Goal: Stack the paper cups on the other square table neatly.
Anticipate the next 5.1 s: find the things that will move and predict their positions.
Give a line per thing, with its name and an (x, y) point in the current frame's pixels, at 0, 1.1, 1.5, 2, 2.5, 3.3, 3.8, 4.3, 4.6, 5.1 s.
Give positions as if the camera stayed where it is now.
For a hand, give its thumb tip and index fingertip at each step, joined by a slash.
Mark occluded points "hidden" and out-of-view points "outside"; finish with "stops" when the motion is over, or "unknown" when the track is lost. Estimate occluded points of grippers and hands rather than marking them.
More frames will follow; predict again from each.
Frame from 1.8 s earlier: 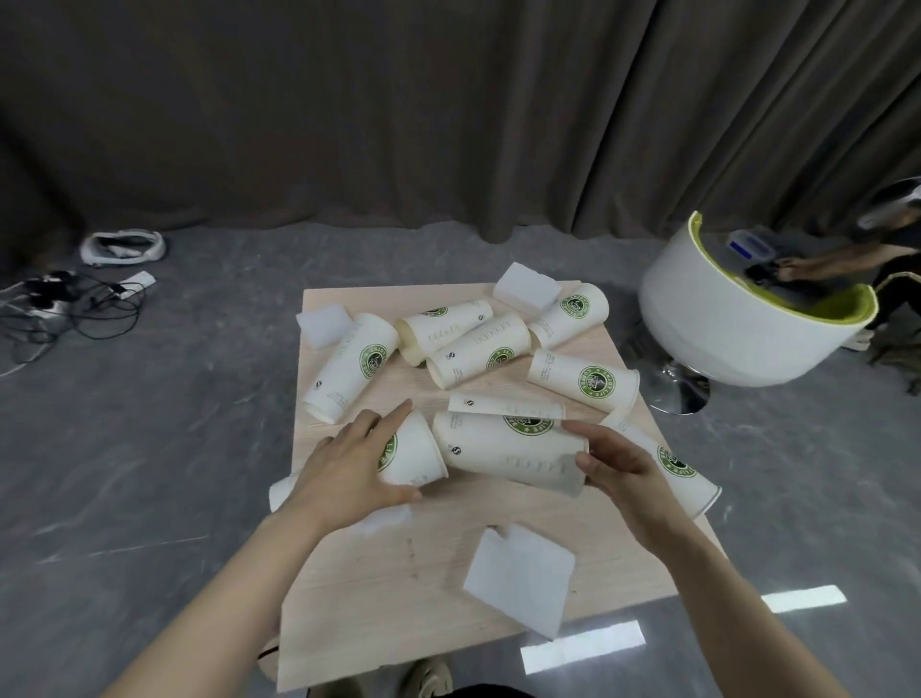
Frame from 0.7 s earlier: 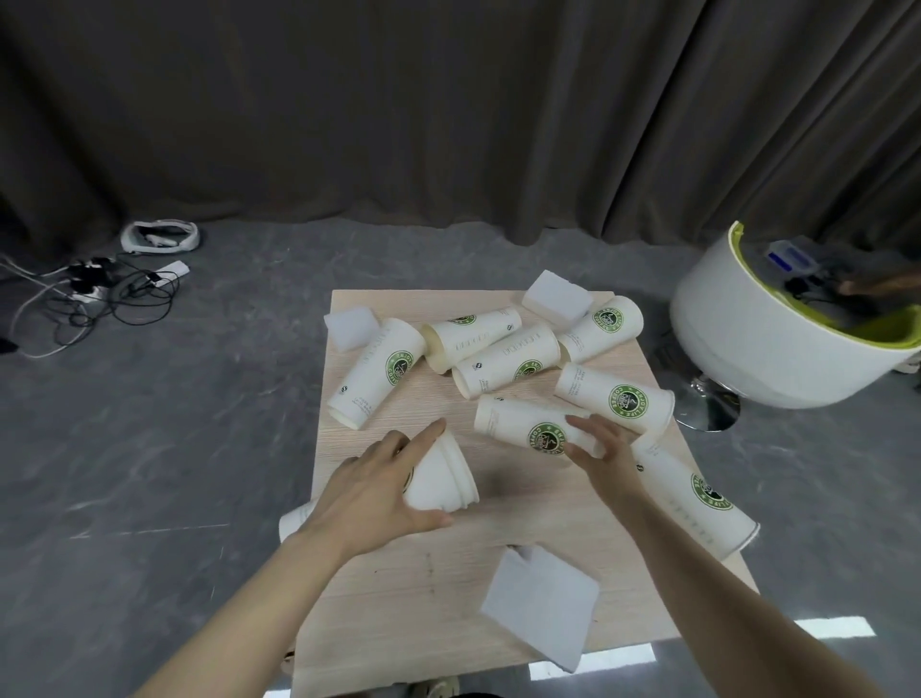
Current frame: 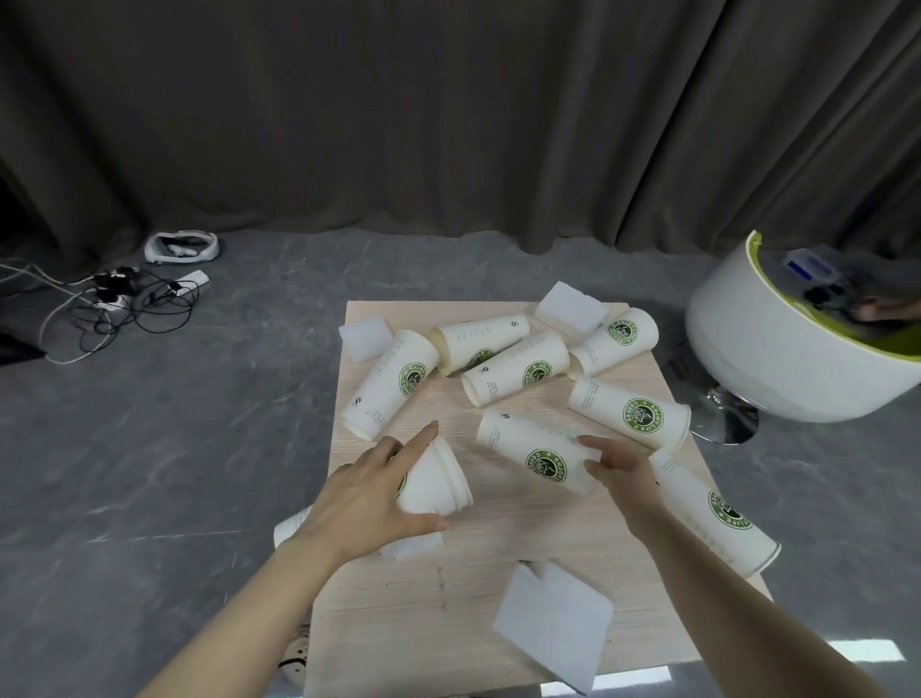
white paper cup with green logo: (417, 486) (445, 482) (491, 501) (523, 508) (542, 516) (533, 515) (526, 514) (495, 516) (451, 504) (414, 514)
white paper cup with green logo: (537, 450) (546, 455) (549, 480) hidden hidden hidden hidden hidden hidden hidden
white paper cup with green logo: (717, 518) (717, 518) (717, 518) (717, 518) (715, 521) (709, 529) (680, 499) (619, 484) (574, 482) (476, 489)
left hand: (450, 515)/(433, 413) (476, 512)/(459, 407) (524, 528)/(511, 415) (559, 538)/(549, 427) (577, 551)/(568, 434) (569, 556)/(560, 437) (559, 552)/(552, 436) (529, 549)/(517, 432) (489, 540)/(475, 417) (455, 557)/(453, 422)
right hand: (588, 465)/(582, 443) (604, 442)/(589, 412) (549, 466)/(530, 437) (641, 495)/(651, 464) (754, 552)/(768, 532) (756, 570)/(762, 540) (746, 530)/(750, 499) (708, 494)/(679, 446) (651, 483)/(633, 445) (494, 484)/(477, 444)

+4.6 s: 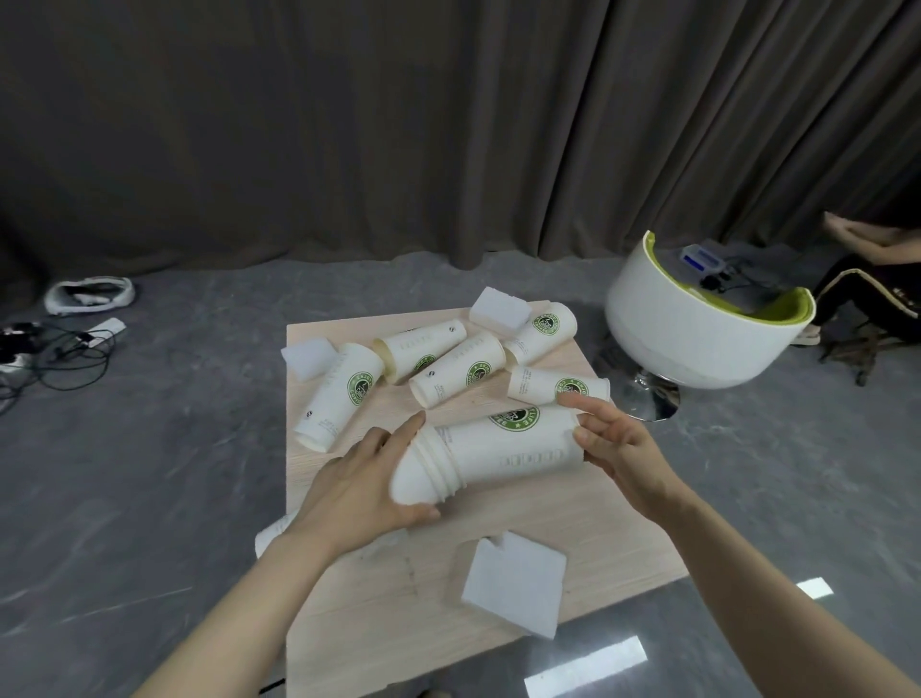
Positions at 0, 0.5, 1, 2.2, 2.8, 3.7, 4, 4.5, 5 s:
white paper cup with green logo: (407, 479) (374, 489) (403, 472) (489, 447) (484, 459) (443, 469) (362, 466) (260, 463) (263, 471)
white paper cup with green logo: (511, 443) (385, 445) hidden hidden hidden hidden hidden hidden hidden
white paper cup with green logo: (558, 386) (558, 386) (558, 386) (575, 393) (528, 380) (463, 422) hidden hidden hidden
left hand: (444, 504)/(419, 401) (415, 520)/(400, 404) (442, 497)/(413, 394) (523, 453)/(469, 380) (518, 463)/(464, 388) (484, 473)/(422, 396) (411, 465)/(335, 399) (305, 461)/(229, 398) (312, 468)/(232, 411)
right hand: (574, 435)/(556, 406) (441, 450)/(423, 420) (463, 437)/(451, 412) (620, 396)/(609, 377) (578, 353)/(565, 335) (476, 418)/(449, 410) (406, 377)/(388, 359) (359, 359)/(344, 348) (371, 367)/(356, 356)

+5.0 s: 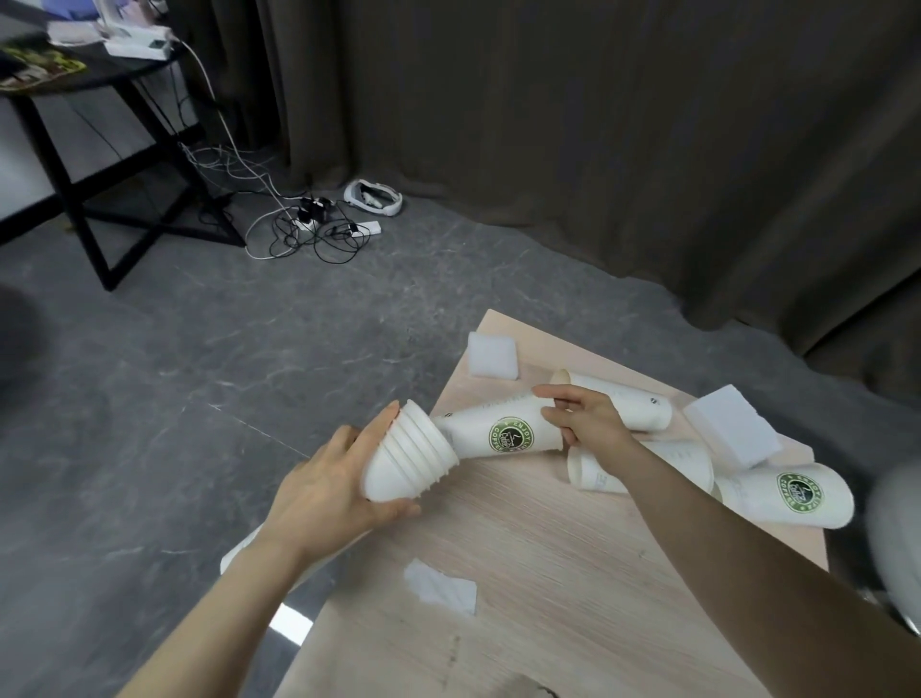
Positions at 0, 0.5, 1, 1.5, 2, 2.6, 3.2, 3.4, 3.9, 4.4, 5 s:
white paper cup with green logo: (381, 475) (402, 537) (478, 613) (545, 618) (540, 569) (496, 538) (528, 555) (554, 564) (628, 615) (686, 648) (714, 625)
white paper cup with green logo: (499, 427) (554, 450) (592, 533) (604, 562) hidden hidden hidden hidden hidden hidden hidden
white paper cup with green logo: (648, 465) (648, 465) (648, 465) (648, 465) (648, 465) (631, 480) (665, 492) (712, 505) (766, 568) (770, 603) hidden
left hand: (424, 505)/(391, 394) (448, 563)/(412, 440) (530, 652)/(495, 502) (598, 658)/(560, 500) (587, 609)/(560, 468) (542, 577)/(514, 445) (573, 592)/(546, 457) (600, 604)/(573, 467) (680, 666)/(659, 508) outside/(713, 534) (768, 679)/(741, 519)
right hand: (544, 414)/(536, 393) (628, 441)/(617, 411) (640, 524)/(624, 491) (609, 579)/(593, 545) (732, 495)/(730, 463) (681, 496)/(678, 466) (733, 507)/(725, 465) (805, 524)/(778, 469) (854, 580)/(813, 515) (792, 625)/(757, 562) (844, 563)/(854, 526)

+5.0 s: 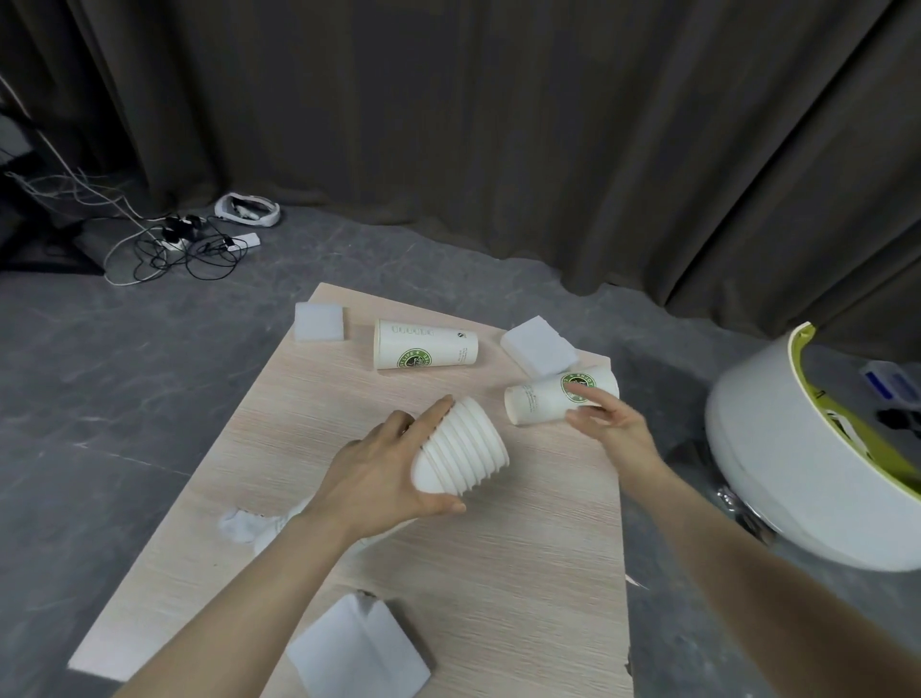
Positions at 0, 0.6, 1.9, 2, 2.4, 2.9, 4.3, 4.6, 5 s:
white paper cup with green logo: (427, 471) (423, 439) (346, 491) (332, 494) (309, 474) (311, 444) (203, 407) (212, 420) (255, 441)
white paper cup with green logo: (561, 396) (557, 396) (488, 425) (477, 423) (424, 411) (388, 400) hidden hidden hidden
white paper cup with green logo: (426, 345) (426, 345) (426, 345) (426, 345) (426, 345) (426, 345) (423, 360) (413, 340) (411, 377)
left hand: (469, 501)/(448, 385) (460, 465)/(436, 360) (387, 514)/(362, 402) (375, 518)/(350, 404) (350, 499)/(330, 385) (349, 474)/(332, 362) (242, 430)/(220, 336) (255, 440)/(230, 344) (301, 465)/(271, 358)
right hand: (563, 416)/(566, 385) (596, 409)/(594, 381) (538, 415)/(524, 375) (527, 408)/(512, 370) (448, 395)/(438, 356) (375, 395)/(357, 359) (387, 369)/(382, 362) (397, 342)/(399, 341) (421, 337)/(422, 324)

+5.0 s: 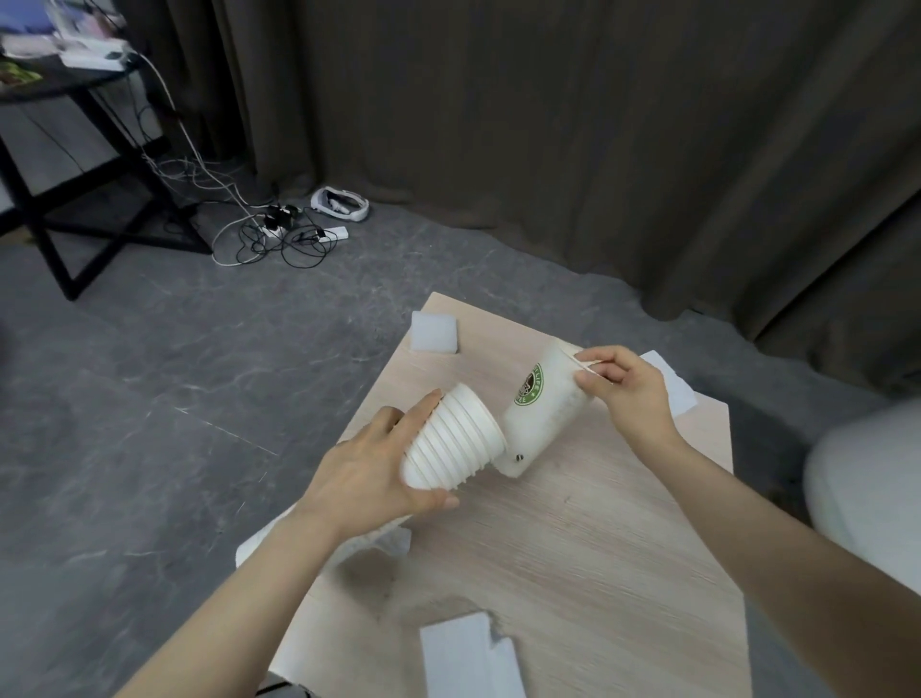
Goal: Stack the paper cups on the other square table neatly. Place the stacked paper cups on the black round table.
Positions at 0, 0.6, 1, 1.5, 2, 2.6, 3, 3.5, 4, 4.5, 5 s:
white paper cup with green logo: (419, 465) (470, 480) (496, 471) (520, 459) (535, 476) (509, 511) (296, 526) hidden hidden hidden hidden
white paper cup with green logo: (544, 409) (609, 395) (606, 377) (579, 392) hidden hidden hidden hidden hidden hidden hidden
left hand: (461, 497)/(436, 382) (507, 508)/(484, 390) (536, 504)/(509, 380) (559, 500)/(529, 355) (558, 453)/(527, 366) (517, 460)/(483, 381) (322, 427)/(241, 320) unknown
right hand: (574, 374)/(578, 362) (676, 357)/(681, 335) (668, 351)/(669, 326) (607, 391)/(591, 356) (596, 405)/(579, 368) (543, 447)/(551, 388) (344, 409)/(356, 297) unknown

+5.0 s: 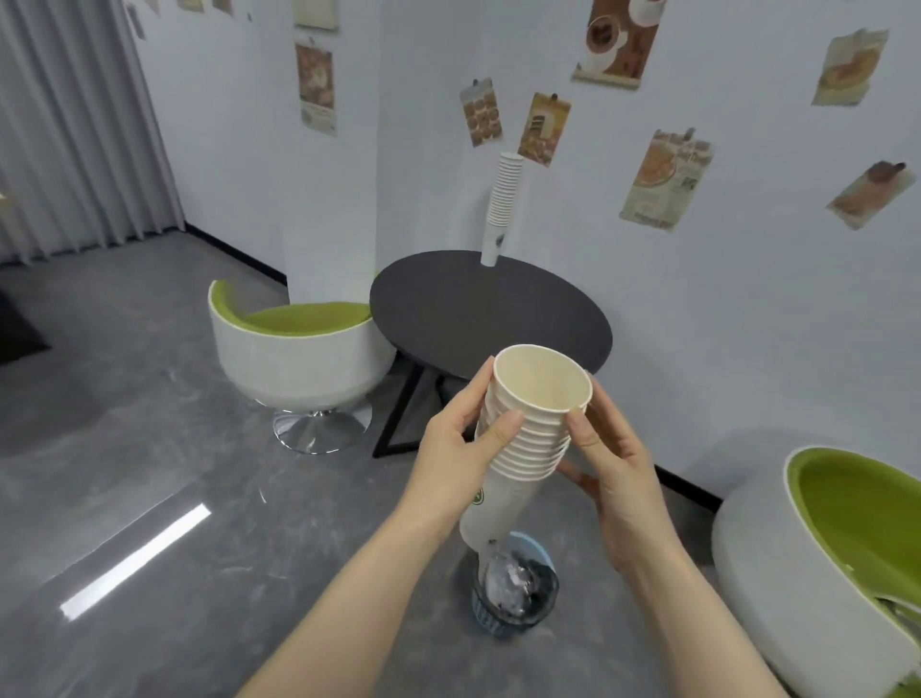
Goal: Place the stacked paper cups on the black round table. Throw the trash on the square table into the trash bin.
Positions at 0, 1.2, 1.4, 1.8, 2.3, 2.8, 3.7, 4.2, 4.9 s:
white paper cup with green logo: (511, 475) (493, 229) (498, 216) (512, 218) (518, 223) (521, 212) hidden hidden hidden
left hand: (526, 414)/(502, 353) (499, 206)/(501, 202) (507, 208)/(512, 195) (518, 211)/(524, 203) (527, 216)/(529, 206) (518, 215)/(522, 210) (589, 309)/(616, 317) (642, 675)/outside unknown
right hand: (570, 412)/(573, 368) (520, 209)/(522, 207) (524, 201)/(522, 200) (538, 201)/(534, 204) (544, 206)/(541, 211) (537, 226)/(543, 233) (582, 341)/(606, 358) outside unknown

